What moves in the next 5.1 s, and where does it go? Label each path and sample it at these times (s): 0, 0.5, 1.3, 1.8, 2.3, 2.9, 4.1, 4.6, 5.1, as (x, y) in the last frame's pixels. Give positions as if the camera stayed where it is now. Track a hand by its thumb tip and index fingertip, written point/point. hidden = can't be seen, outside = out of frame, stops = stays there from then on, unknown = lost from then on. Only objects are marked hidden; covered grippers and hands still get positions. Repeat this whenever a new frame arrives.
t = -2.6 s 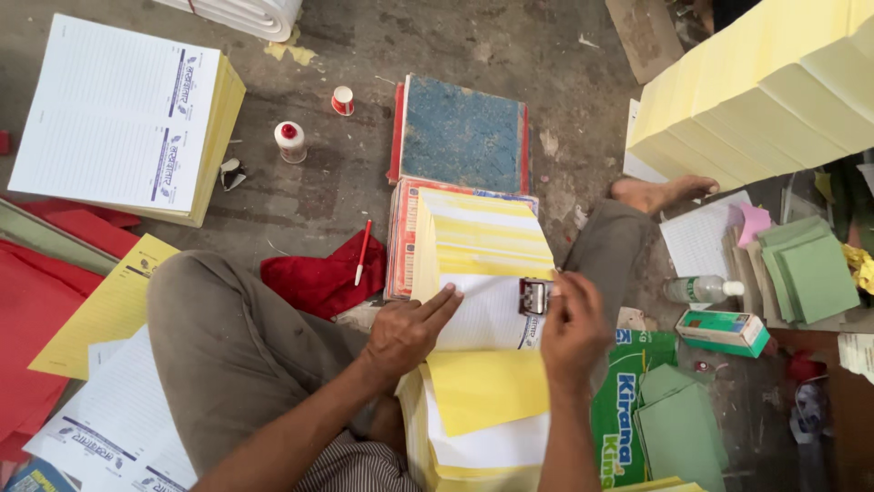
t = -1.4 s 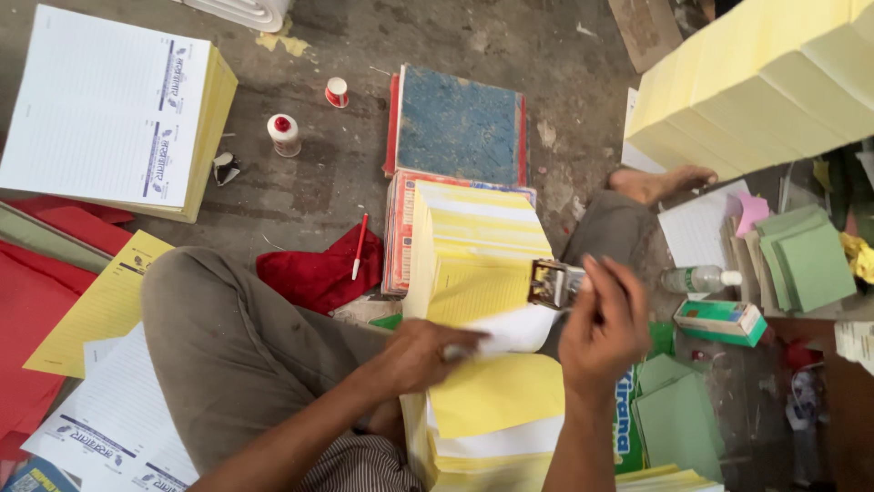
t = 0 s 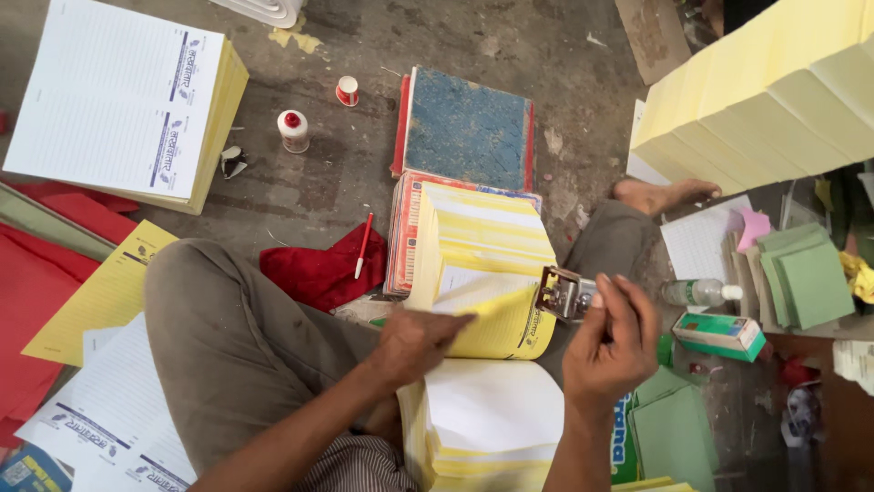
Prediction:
metal numbering stamp: (567, 295) (561, 291) (544, 313) (548, 300) (574, 292) (572, 298) (556, 292) (552, 292) (543, 289)
left hand: (459, 335)/(479, 315) (461, 338)/(483, 329) (445, 312)/(464, 289) (442, 305)/(464, 282) (450, 328)/(471, 314) (464, 412)/(490, 390) (463, 382)/(494, 356) (472, 391)/(497, 358) (473, 378)/(491, 338)
right hand: (598, 294)/(601, 278) (594, 291)/(595, 276) (569, 302)/(569, 281) (575, 292)/(575, 273) (606, 285)/(614, 270) (604, 288)/(605, 277) (590, 294)/(592, 277) (587, 290)/(590, 273) (577, 286)/(577, 268)

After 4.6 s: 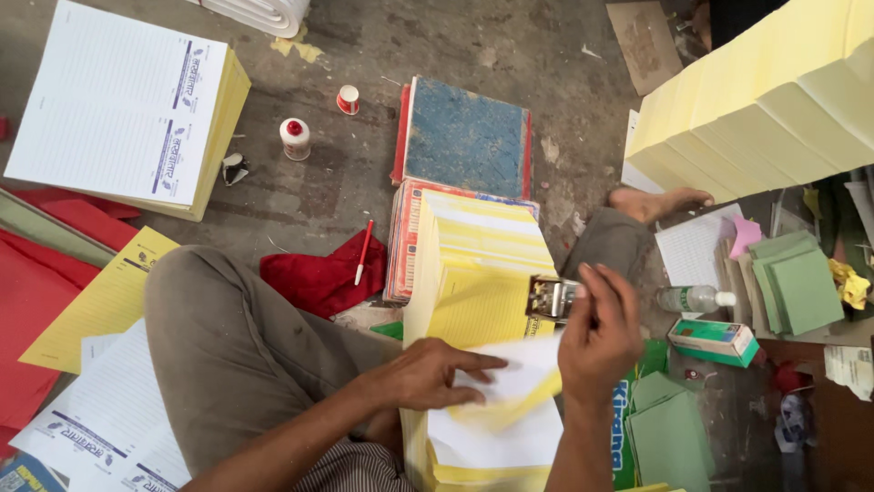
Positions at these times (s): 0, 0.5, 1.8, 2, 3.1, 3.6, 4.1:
left hand: (471, 398)/(495, 365) (472, 385)/(490, 345) (457, 344)/(475, 326) (470, 353)/(481, 313) (448, 312)/(468, 291) stops
right hand: (586, 298)/(589, 281) (576, 294)/(576, 276) (593, 300)/(595, 285) (572, 293)/(574, 275) (565, 300)/(564, 280) (572, 300)/(571, 283) (580, 304)/(580, 287)

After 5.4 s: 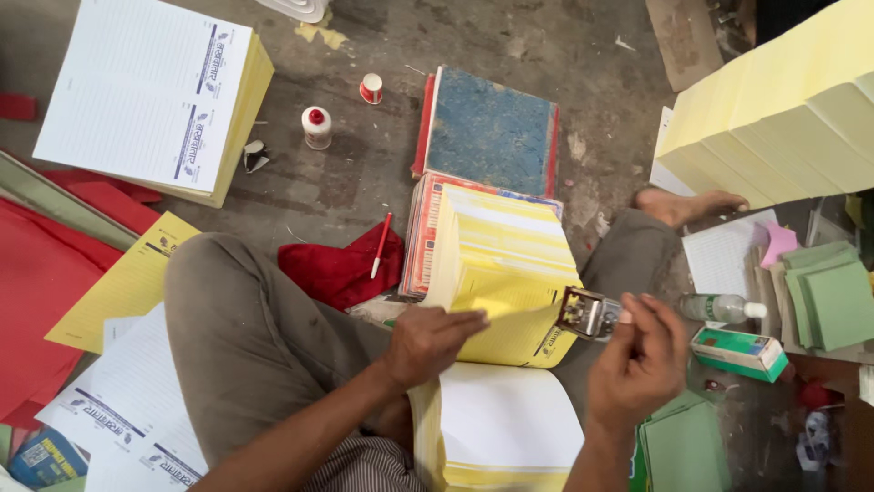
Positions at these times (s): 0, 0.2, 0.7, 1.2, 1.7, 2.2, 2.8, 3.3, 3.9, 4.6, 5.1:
metal numbering stamp: (590, 316) (604, 319) (601, 318) (585, 311) (590, 295) (565, 306) (558, 304) (562, 304) (583, 302) (558, 305) (557, 304)
left hand: (462, 329)/(482, 322) (461, 320)/(477, 312) (461, 322)/(475, 320) (488, 344)/(500, 321) (473, 319)/(486, 308) (455, 304)/(472, 286) (459, 305)/(476, 282) (459, 306)/(480, 283) (479, 329)/(493, 309) (479, 322)/(490, 294) (476, 321)/(490, 289)
right hand: (627, 307)/(626, 295) (646, 312)/(647, 301) (640, 309)/(644, 296) (621, 300)/(622, 284) (626, 299)/(626, 287) (591, 298)/(591, 277) (582, 297)/(580, 278) (587, 293)/(588, 275) (616, 302)/(619, 286) (585, 296)/(582, 277) (583, 295)/(580, 276)

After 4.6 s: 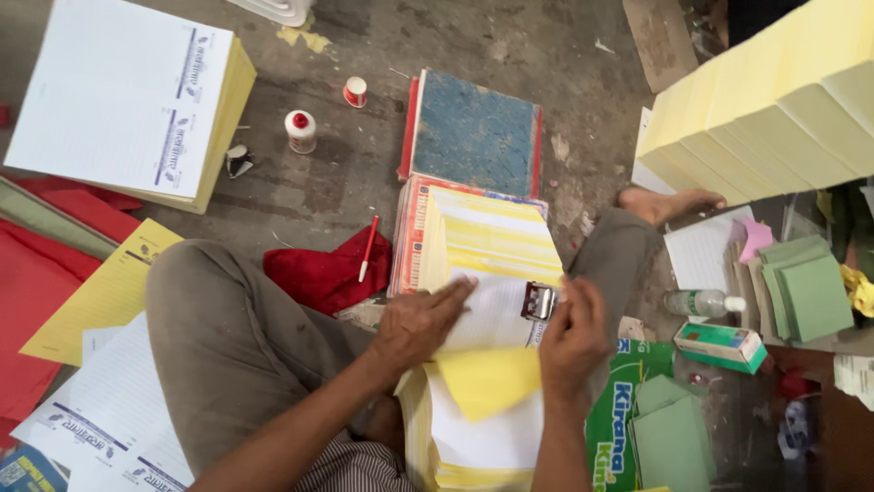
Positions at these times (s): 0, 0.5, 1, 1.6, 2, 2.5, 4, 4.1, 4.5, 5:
metal numbering stamp: (541, 301) (539, 300) (537, 300) (548, 297) (536, 298) (536, 298) (547, 308) (559, 299) stops
left hand: (464, 320)/(474, 292) (461, 319)/(474, 287) (454, 307)/(470, 283) (443, 307)/(463, 284) (451, 299)/(467, 278) (449, 302)/(466, 279) (446, 310)/(462, 292) (456, 350)/(477, 331) (446, 315)/(467, 296) (452, 317)/(472, 302)
right hand: (566, 291)/(563, 273) (565, 290)/(561, 271) (562, 290)/(558, 270) (578, 292)/(574, 274) (564, 290)/(560, 270) (563, 289)/(559, 270) (577, 300)/(574, 282) (591, 301)/(588, 283) stops

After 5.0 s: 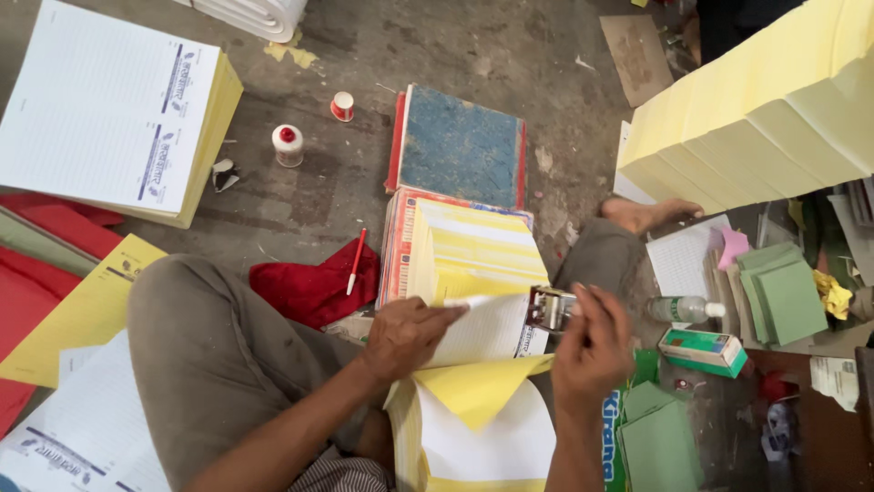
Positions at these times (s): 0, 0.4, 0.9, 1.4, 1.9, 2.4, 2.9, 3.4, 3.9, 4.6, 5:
metal numbering stamp: (552, 309) (541, 319) (545, 320) (551, 319) (552, 316) (560, 318) (562, 319) (563, 318) (559, 310) (536, 322) (546, 317)
left hand: (446, 327)/(466, 311) (447, 320)/(465, 297) (447, 317)/(466, 298) (448, 325)/(466, 304) (445, 328)/(462, 312) (448, 350)/(473, 332) (457, 353)/(473, 336) (460, 363)/(480, 347) (464, 378)/(480, 370) (451, 328)/(469, 305) (468, 371)/(486, 343)
right hand: (580, 311)/(578, 294) (562, 308)/(560, 289) (572, 315)/(568, 293) (579, 317)/(575, 300) (580, 318)/(578, 302) (589, 320)/(585, 305) (593, 322)/(590, 304) (595, 319)/(592, 303) (595, 320)/(590, 302) (561, 312)/(555, 292) (574, 309)/(568, 290)

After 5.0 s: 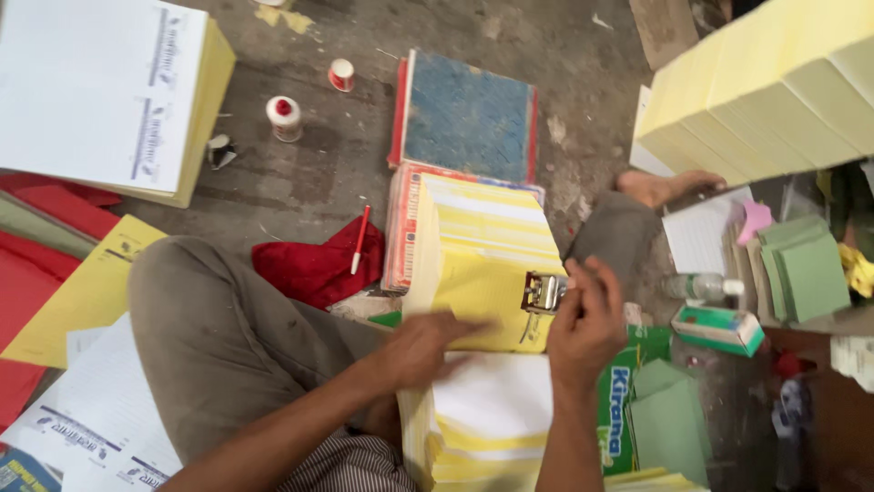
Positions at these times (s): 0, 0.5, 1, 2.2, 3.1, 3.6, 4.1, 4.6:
metal numbering stamp: (546, 292) (541, 298) (537, 296) (563, 290) (558, 290) (562, 289) stops
left hand: (466, 347)/(484, 319) (461, 323)/(472, 292) (456, 317)/(472, 288) (442, 309)/(463, 290) (446, 303)/(462, 287) (450, 302)/(466, 285) (451, 312)/(471, 297) (449, 326)/(476, 312)
right hand: (576, 283)/(570, 264) (569, 290)/(563, 269) (565, 286)/(558, 267) (596, 293)/(593, 277) (587, 291)/(586, 272) (592, 291)/(591, 274) stops

